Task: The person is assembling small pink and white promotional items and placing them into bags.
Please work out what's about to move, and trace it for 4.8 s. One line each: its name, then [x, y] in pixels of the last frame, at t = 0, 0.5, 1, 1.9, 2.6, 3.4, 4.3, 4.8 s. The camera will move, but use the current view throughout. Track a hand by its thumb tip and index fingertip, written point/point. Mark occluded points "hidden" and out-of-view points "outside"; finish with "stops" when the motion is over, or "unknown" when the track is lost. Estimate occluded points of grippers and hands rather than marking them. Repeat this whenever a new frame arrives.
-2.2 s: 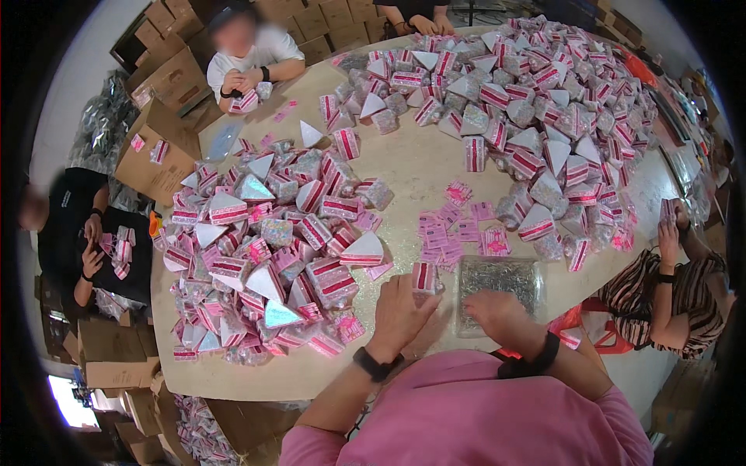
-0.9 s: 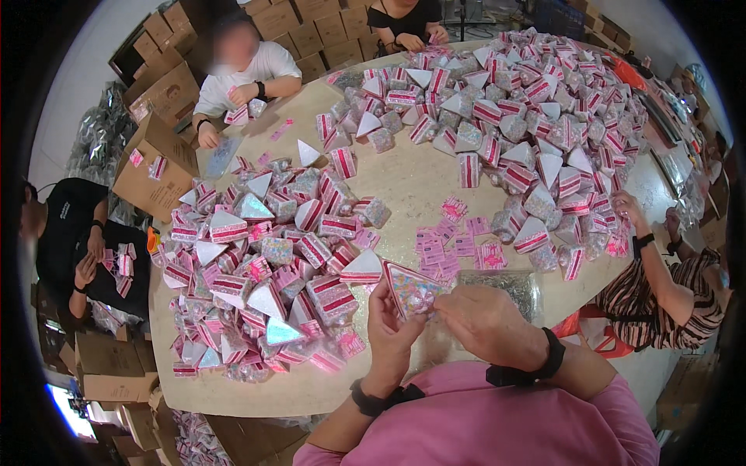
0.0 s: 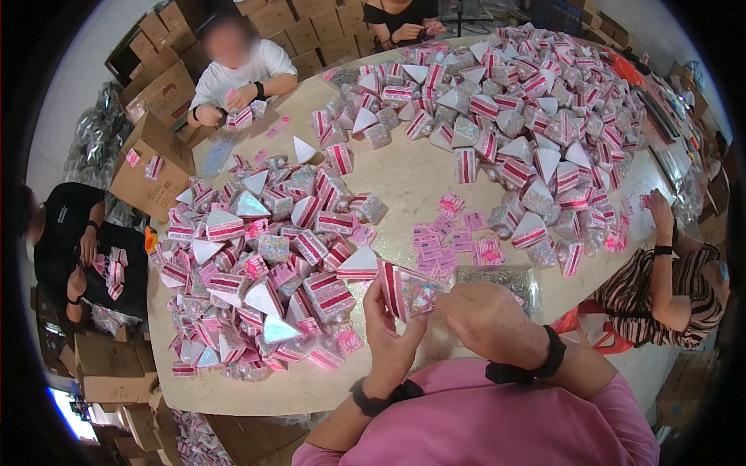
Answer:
glittery pink-striped cake-slice item: [406, 291] [410, 293] [415, 292] [410, 290] [408, 293] [412, 293] [421, 300] [420, 295]
left hand: [425, 309]/[383, 275] [427, 312]/[392, 274] [422, 314]/[407, 280] [423, 311]/[398, 276] [427, 313]/[392, 275] [421, 310]/[402, 280] [428, 320]/[413, 282] [427, 317]/[407, 279]
right hand: [451, 318]/[449, 310] [445, 324]/[441, 316] [445, 322]/[442, 313] [445, 317]/[441, 309] [448, 320]/[443, 310] [446, 317]/[442, 308] [429, 279]/[428, 266] [429, 278]/[428, 267]

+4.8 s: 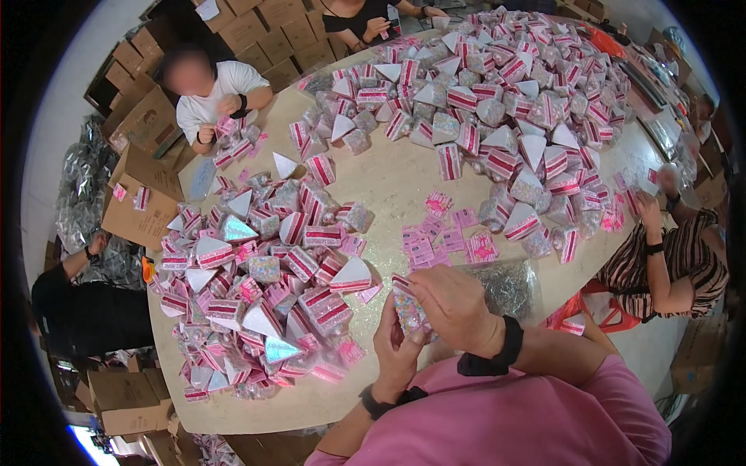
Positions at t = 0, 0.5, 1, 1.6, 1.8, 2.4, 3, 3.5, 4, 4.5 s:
left hand: [419, 328]/[398, 289] [421, 323]/[403, 286] [392, 306]/[403, 286] [388, 311]/[377, 290] [392, 316]/[377, 291] [404, 318]/[376, 292] [422, 318]/[373, 283] [420, 318]/[381, 284] [421, 320]/[379, 287] [421, 322]/[383, 290]
right hand: [415, 291]/[413, 280] [416, 294]/[417, 281] [411, 283]/[410, 272] [437, 330]/[429, 319] [438, 332]/[430, 322] [442, 337]/[439, 327] [442, 326]/[437, 317] [434, 306]/[433, 295] [430, 312]/[430, 312] [429, 317]/[437, 319]

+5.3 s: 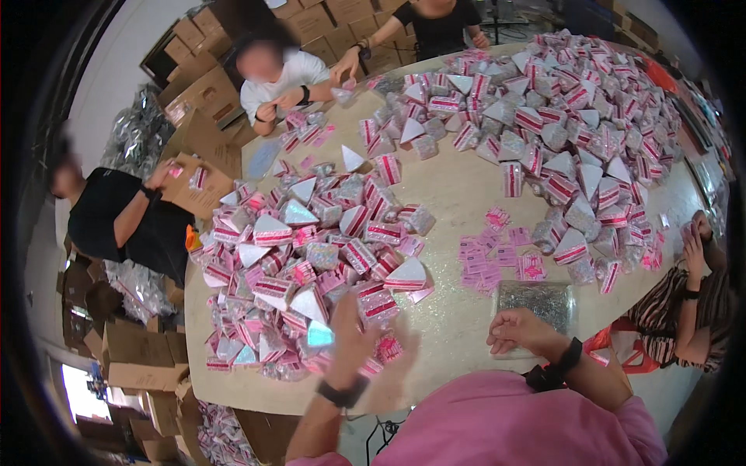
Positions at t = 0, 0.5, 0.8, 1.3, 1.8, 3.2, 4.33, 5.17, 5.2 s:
small pink paper tag: hidden hidden hidden hidden hidden [478, 265] [460, 299] [480, 312] [481, 311]
white-topped pink-striped cake-slice item: [406, 276] [398, 275] [400, 267] [402, 253] [405, 239] stops
left hand: [376, 323]/[356, 292] [444, 287]/[451, 259] [423, 247]/[427, 224] [408, 230]/[404, 205] [476, 296]/[474, 264] [478, 269]/[466, 254] [454, 292]/[453, 281] [473, 298]/[479, 289] [474, 299]/[480, 289]
right hand: [495, 331]/[492, 335] [505, 332]/[502, 336] [520, 334]/[516, 339] [534, 332]/[530, 336] [531, 333]/[533, 323] [528, 324]/[528, 315] [539, 320]/[537, 319] [537, 312]/[532, 309] [535, 311]/[530, 308]

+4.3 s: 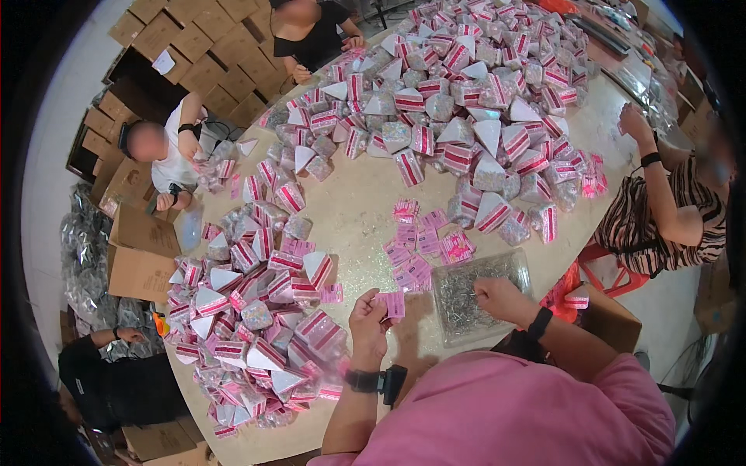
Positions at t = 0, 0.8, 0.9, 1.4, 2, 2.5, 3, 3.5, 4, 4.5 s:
small pink paper tag: [390, 305] [404, 316] [404, 315] [409, 315] [414, 315] [419, 315] hidden hidden hidden hidden
left hand: [381, 301]/[378, 291] [391, 306]/[396, 294] [392, 306]/[397, 294] [396, 304]/[403, 294] [403, 320]/[399, 307] [391, 321]/[389, 326] [412, 340]/[411, 297] [406, 330]/[399, 330] [406, 317]/[405, 325] [414, 286]/[412, 290]
right hand: [482, 296]/[480, 295] [466, 296]/[461, 294] [463, 295]/[458, 293] [433, 298]/[435, 300] [422, 299]/[426, 301] [417, 304]/[408, 301] [409, 323]/[412, 331] [414, 331]/[414, 333] [417, 324]/[419, 318] [450, 313]/[447, 307]

